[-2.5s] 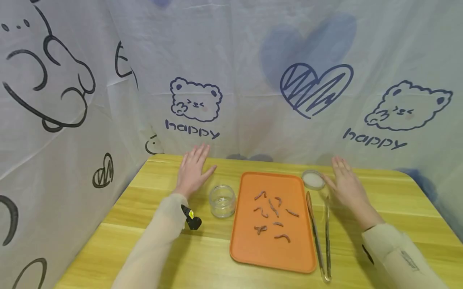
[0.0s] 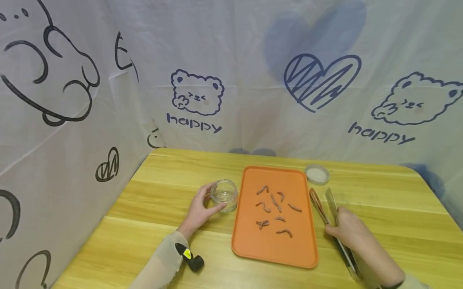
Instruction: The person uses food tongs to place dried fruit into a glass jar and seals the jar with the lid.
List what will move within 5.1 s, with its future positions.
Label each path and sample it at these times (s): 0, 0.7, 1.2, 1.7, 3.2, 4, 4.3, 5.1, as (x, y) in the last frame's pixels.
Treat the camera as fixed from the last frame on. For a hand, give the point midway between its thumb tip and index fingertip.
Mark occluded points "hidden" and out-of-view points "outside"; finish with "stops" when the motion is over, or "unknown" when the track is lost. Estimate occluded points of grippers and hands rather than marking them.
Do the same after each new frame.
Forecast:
metal food tongs: (339, 234) (349, 217) (344, 220) (344, 221) (291, 190) (268, 192) (267, 193) (285, 191)
slightly curved dried fruit strip: (294, 209) (294, 209) (294, 209) (294, 208) (243, 179) (223, 186) (223, 189) hidden
right hand: (325, 217) (331, 209) (324, 213) (323, 214) (276, 186) (254, 191) (252, 192) (269, 189)

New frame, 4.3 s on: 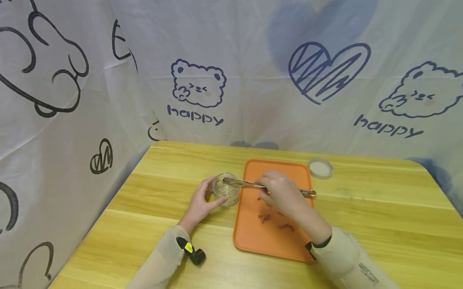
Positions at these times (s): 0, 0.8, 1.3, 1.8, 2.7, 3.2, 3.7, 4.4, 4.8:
metal food tongs: (269, 188) (288, 186) (320, 193) (326, 199) (326, 200) (327, 205) (327, 208) (329, 206) (320, 196)
short hooked dried fruit strip: (284, 189) (284, 189) (284, 189) (284, 189) (284, 189) (284, 189) (284, 189) (284, 187) (273, 175)
right hand: (255, 186) (272, 183) (301, 187) (309, 193) (308, 194) (309, 197) (310, 201) (310, 198) (303, 189)

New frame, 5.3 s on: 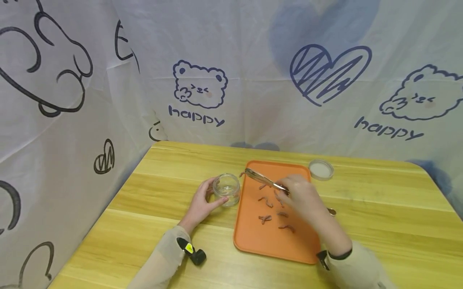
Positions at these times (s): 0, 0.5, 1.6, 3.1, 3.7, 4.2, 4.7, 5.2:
metal food tongs: (289, 192) (274, 195) (320, 197) (325, 222) (326, 222) (327, 218) (311, 195) (276, 197)
short hooked dried fruit strip: (243, 173) (229, 180) hidden hidden hidden hidden hidden hidden
long straight dried fruit strip: (279, 199) (279, 199) (279, 199) (278, 197) (276, 198) (279, 194) (260, 171) (228, 181)
right hand: (273, 186) (260, 190) (302, 190) (308, 214) (308, 214) (309, 209) (293, 188) (261, 192)

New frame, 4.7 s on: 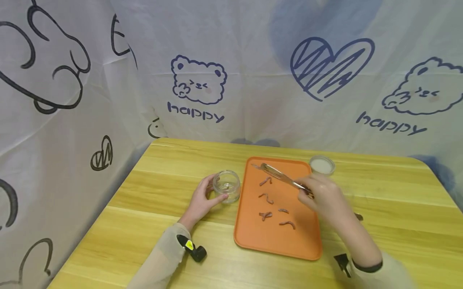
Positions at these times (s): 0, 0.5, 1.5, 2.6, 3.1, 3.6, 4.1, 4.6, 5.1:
metal food tongs: (311, 192) (276, 194) (301, 186) (308, 195) (310, 192) (309, 188) (295, 182) (271, 187) (267, 193)
long straight dried fruit strip: (260, 168) (227, 178) hidden hidden hidden hidden hidden hidden hidden
bent dried fruit strip: (266, 181) (266, 181) (266, 181) (267, 182) (268, 178) (263, 173) (247, 165) (224, 175) (226, 183)
right hand: (293, 185) (261, 189) (286, 181) (293, 189) (294, 187) (292, 182) (280, 177) (258, 183) (255, 188)

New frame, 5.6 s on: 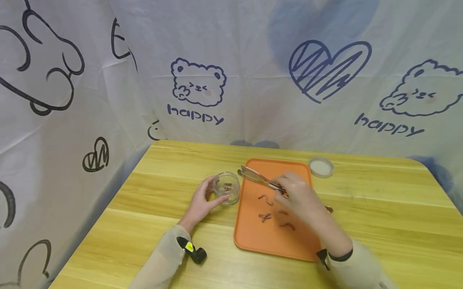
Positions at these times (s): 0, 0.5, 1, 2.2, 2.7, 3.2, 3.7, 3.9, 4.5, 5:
metal food tongs: (285, 190) (313, 205) (317, 218) (309, 203) (284, 192) (276, 193) (278, 195) (287, 195) (321, 213) (319, 223)
wavy dried fruit strip: (266, 198) (266, 198) (266, 198) (257, 180) (234, 174) (228, 179) hidden hidden hidden hidden
right hand: (270, 185) (295, 198) (298, 211) (292, 197) (270, 187) (262, 190) (263, 190) (272, 191) (302, 207) (300, 217)

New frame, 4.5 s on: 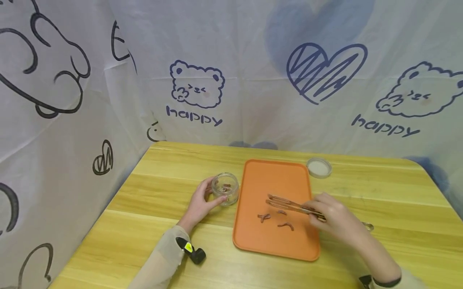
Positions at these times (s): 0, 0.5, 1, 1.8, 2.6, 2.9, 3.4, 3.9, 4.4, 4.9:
metal food tongs: (319, 213) (317, 223) (317, 223) (308, 198) (274, 185) (273, 185) (283, 184) (327, 203) (348, 231) (346, 237)
crossed loop of dried fruit: (264, 217) (264, 217) (264, 214) (254, 185) (226, 181) (226, 183) hidden hidden hidden hidden
right hand: (300, 207) (299, 218) (298, 218) (291, 194) (260, 184) (258, 184) (267, 182) (306, 197) (325, 224) (322, 230)

